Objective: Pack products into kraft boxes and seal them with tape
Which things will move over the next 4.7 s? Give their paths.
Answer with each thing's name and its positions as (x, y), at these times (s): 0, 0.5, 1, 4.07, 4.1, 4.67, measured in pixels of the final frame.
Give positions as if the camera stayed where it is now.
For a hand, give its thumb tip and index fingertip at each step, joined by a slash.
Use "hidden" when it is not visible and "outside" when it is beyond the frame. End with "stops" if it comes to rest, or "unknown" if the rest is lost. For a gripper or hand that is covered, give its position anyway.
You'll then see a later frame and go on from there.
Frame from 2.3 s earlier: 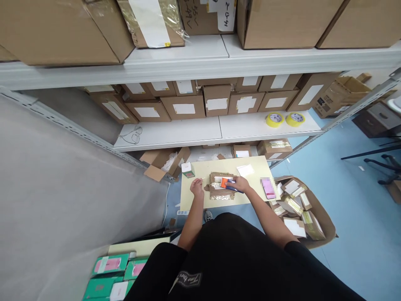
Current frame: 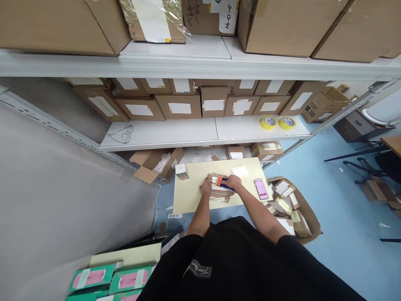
small kraft box: (220, 187) (221, 186) (222, 186) (218, 178) stops
orange and blue tape dispenser: (221, 181) (245, 186) (246, 186) (249, 188) stops
left hand: (211, 177)/(209, 178) (209, 178)/(208, 177) (209, 179)/(208, 178) (215, 186)/(217, 179) (215, 187)/(215, 180) (212, 191)/(212, 189)
right hand: (219, 182)/(228, 181) (243, 185)/(253, 186) (242, 186)/(249, 185) (223, 185)/(222, 175) (223, 186)/(223, 175) (224, 191)/(222, 172)

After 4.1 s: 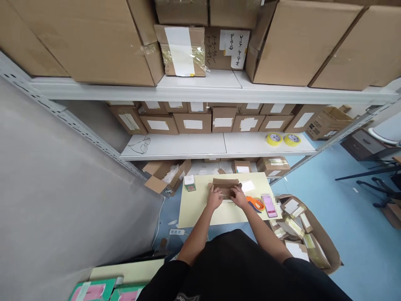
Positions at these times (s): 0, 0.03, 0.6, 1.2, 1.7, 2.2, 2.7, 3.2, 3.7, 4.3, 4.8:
small kraft box: (226, 189) (225, 188) (224, 190) (225, 197) (215, 227) outside outside outside outside outside outside
left hand: (223, 197)/(224, 190) (222, 198)/(222, 190) (218, 203)/(219, 200) (221, 211)/(222, 210) (218, 250)/(217, 246) outside outside outside outside outside outside
right hand: (230, 196)/(229, 187) (230, 197)/(230, 186) (231, 203)/(229, 183) (233, 193)/(233, 186) (217, 216)/(211, 209) outside outside outside outside outside outside

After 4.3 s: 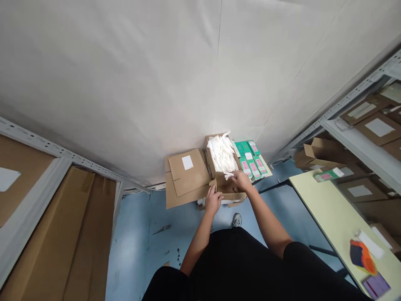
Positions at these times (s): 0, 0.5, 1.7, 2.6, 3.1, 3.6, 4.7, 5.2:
small kraft box: (229, 189) (249, 185) (342, 212) (340, 201) (342, 205) (342, 205) (338, 203) (340, 201)
green and white product carton: (328, 175) (328, 175) (328, 175) (328, 175) (328, 175) (320, 167) (336, 202) (337, 202)
white paper padding strips: (229, 176) (244, 191) (318, 212) (318, 201) (324, 208) (324, 208) hidden hidden
left hand: (221, 197)/(222, 196) (243, 195)/(244, 193) (330, 205)/(334, 205) (333, 193)/(337, 186) (321, 169)/(325, 160) (326, 165)/(331, 161) (333, 193)/(344, 190) (327, 196)/(327, 197)
right hand: (231, 177)/(230, 175) (262, 185)/(262, 176) (378, 226)/(392, 223) (352, 203)/(362, 199) (339, 175)/(345, 173) (325, 167)/(327, 165) (358, 212)/(380, 213) (370, 213)/(386, 209)

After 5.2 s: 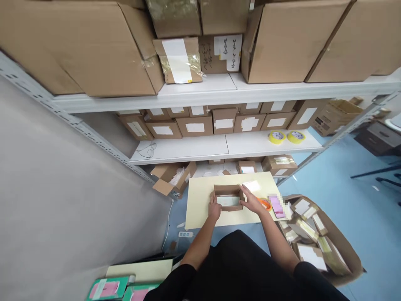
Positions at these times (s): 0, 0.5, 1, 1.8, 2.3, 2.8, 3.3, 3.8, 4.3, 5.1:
small kraft box: (228, 198) (226, 221) outside outside outside outside outside (209, 294) (234, 217) (228, 198)
green and white product carton: (228, 201) (228, 224) outside outside outside outside outside (215, 295) (235, 221) (228, 200)
white paper padding strips: hidden hidden hidden outside outside outside outside (211, 292) (234, 216) (228, 196)
left hand: (221, 211)/(223, 209) (225, 240)/(226, 237) outside outside outside outside outside outside (230, 236)/(231, 233) (215, 205)/(206, 198)
right hand: (242, 201)/(239, 185) (238, 208)/(231, 198) outside/(177, 299) outside outside outside outside (221, 271)/(210, 255) (251, 210)/(247, 195) (246, 203)/(249, 192)

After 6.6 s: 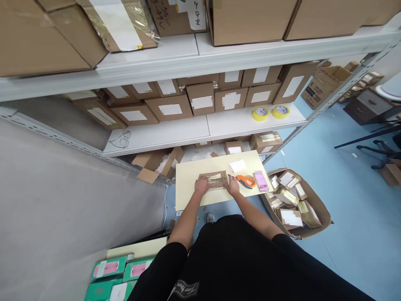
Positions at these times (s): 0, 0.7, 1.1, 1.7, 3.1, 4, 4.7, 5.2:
orange and blue tape dispenser: (246, 181) (243, 178) (243, 179) (228, 177) (222, 181) (230, 177) (224, 176) (223, 177)
left hand: (210, 185)/(209, 178) (210, 184)/(208, 177) (210, 184)/(207, 177) (212, 185)/(210, 177) (219, 174)/(218, 176) (193, 173)/(193, 176) (190, 180)/(191, 183) (195, 183)/(195, 185)
right hand: (224, 183)/(227, 175) (245, 182)/(246, 180) (243, 185)/(243, 180) (229, 184)/(231, 180) (223, 188)/(224, 183) (229, 180)/(235, 180) (223, 179)/(229, 179) (222, 180)/(227, 178)

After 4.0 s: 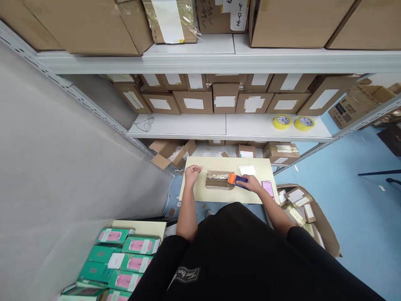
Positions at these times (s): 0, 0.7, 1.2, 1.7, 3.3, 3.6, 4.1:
small kraft box: (219, 180) (219, 180) (219, 180) (219, 180) hidden (216, 176) (228, 178)
orange and blue tape dispenser: (237, 179) (230, 176) (228, 177) (227, 177) (236, 175) (218, 173) (246, 180)
left hand: (203, 167)/(202, 169) (198, 173)/(198, 176) (201, 177)/(201, 180) (205, 176)/(207, 179) unknown
right hand: (235, 181)/(241, 183) (230, 179)/(235, 180) (228, 180)/(234, 179) (226, 179)/(233, 178) (234, 177)/(243, 176) (217, 176)/(224, 172) (244, 182)/(254, 181)

